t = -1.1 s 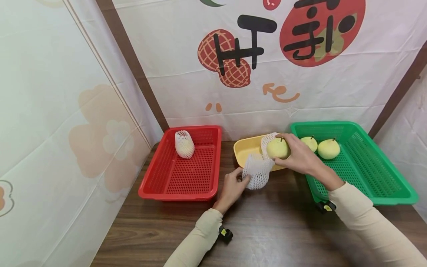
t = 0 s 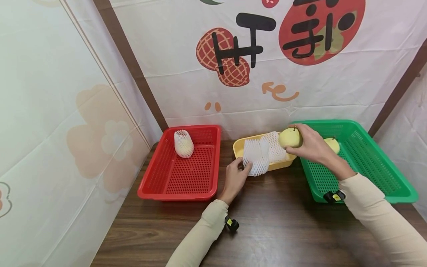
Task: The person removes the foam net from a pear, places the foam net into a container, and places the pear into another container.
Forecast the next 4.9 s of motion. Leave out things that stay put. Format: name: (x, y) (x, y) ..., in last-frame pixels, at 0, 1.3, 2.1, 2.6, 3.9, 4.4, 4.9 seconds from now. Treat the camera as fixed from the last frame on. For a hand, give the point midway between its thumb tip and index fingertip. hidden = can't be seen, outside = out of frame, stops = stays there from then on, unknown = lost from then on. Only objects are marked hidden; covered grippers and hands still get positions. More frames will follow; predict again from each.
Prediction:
yellow pear: (290, 139) (302, 135) (309, 137) (311, 141) (312, 150) (312, 155) (313, 158)
white foam net: (256, 157) (258, 146) (258, 147) (258, 146) (250, 146) stops
left hand: (241, 164) (244, 152) (244, 152) (244, 149) (248, 151) (251, 155) (253, 156)
right hand: (278, 137) (291, 132) (299, 134) (301, 138) (300, 148) (301, 153) (301, 157)

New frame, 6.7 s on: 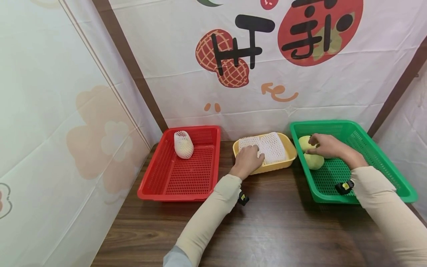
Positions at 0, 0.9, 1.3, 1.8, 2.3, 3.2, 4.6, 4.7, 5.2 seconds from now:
left hand: (251, 154) (248, 145) (245, 143) (237, 140) (230, 138) (216, 134) (192, 131) (191, 131) (184, 132)
right hand: (298, 147) (291, 141) (282, 141) (268, 142) (252, 142) (226, 147) (213, 151) stops

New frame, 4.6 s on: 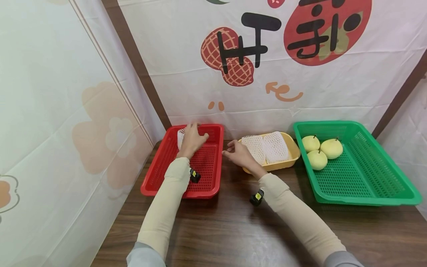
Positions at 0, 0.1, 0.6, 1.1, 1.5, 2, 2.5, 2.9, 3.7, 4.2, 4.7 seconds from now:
yellow pear in white foam net: (181, 140) (181, 140) (181, 140) (190, 144) (191, 143) (191, 143) (191, 142) (191, 143) (192, 143) (193, 142) (197, 141)
left hand: (195, 129) (194, 129) (188, 130) (183, 131) (180, 134) (178, 137) (178, 141) (178, 143) (179, 142) (180, 141) (183, 140)

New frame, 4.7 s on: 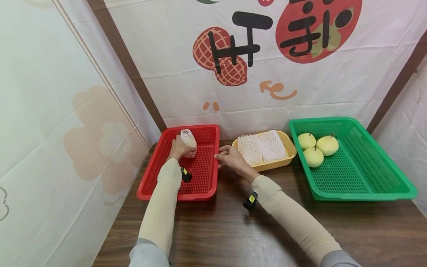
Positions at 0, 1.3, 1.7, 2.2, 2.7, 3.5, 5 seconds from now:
yellow pear in white foam net: (189, 143) (195, 140) (196, 138) (200, 136) (207, 135) (214, 134) (225, 139)
left hand: (178, 142) (186, 139) (188, 137) (192, 134) (199, 134) (208, 135) (215, 142)
right hand: (208, 153) (208, 153) (208, 153) (210, 150) (212, 145) (214, 140) (228, 141)

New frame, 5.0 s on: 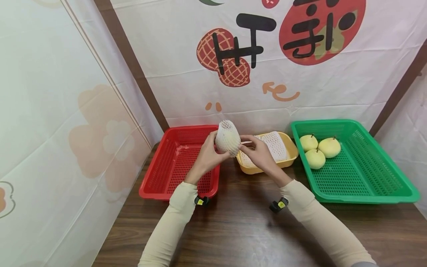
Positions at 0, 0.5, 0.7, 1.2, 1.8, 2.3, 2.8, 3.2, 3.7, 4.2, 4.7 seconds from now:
yellow pear in white foam net: (228, 139) (234, 143) (237, 146) (243, 150) (248, 156) (252, 163) (256, 171) (257, 176) (258, 181) stops
left hand: (218, 142) (224, 145) (227, 148) (233, 152) (237, 157) (241, 164) (244, 172) (244, 177) (246, 182) stops
right hand: (230, 142) (236, 145) (239, 147) (246, 153) (250, 158) (254, 165) (257, 173) (257, 177) (258, 182) stops

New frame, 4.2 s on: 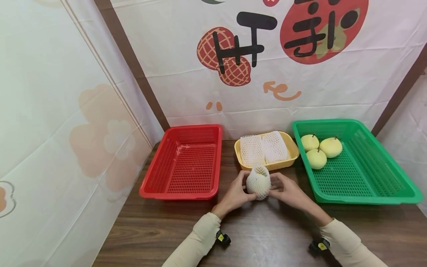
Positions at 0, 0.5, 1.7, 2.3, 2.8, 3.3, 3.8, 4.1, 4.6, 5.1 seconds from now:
right hand: (258, 184) (259, 185) (255, 167) (250, 176) (251, 180) stops

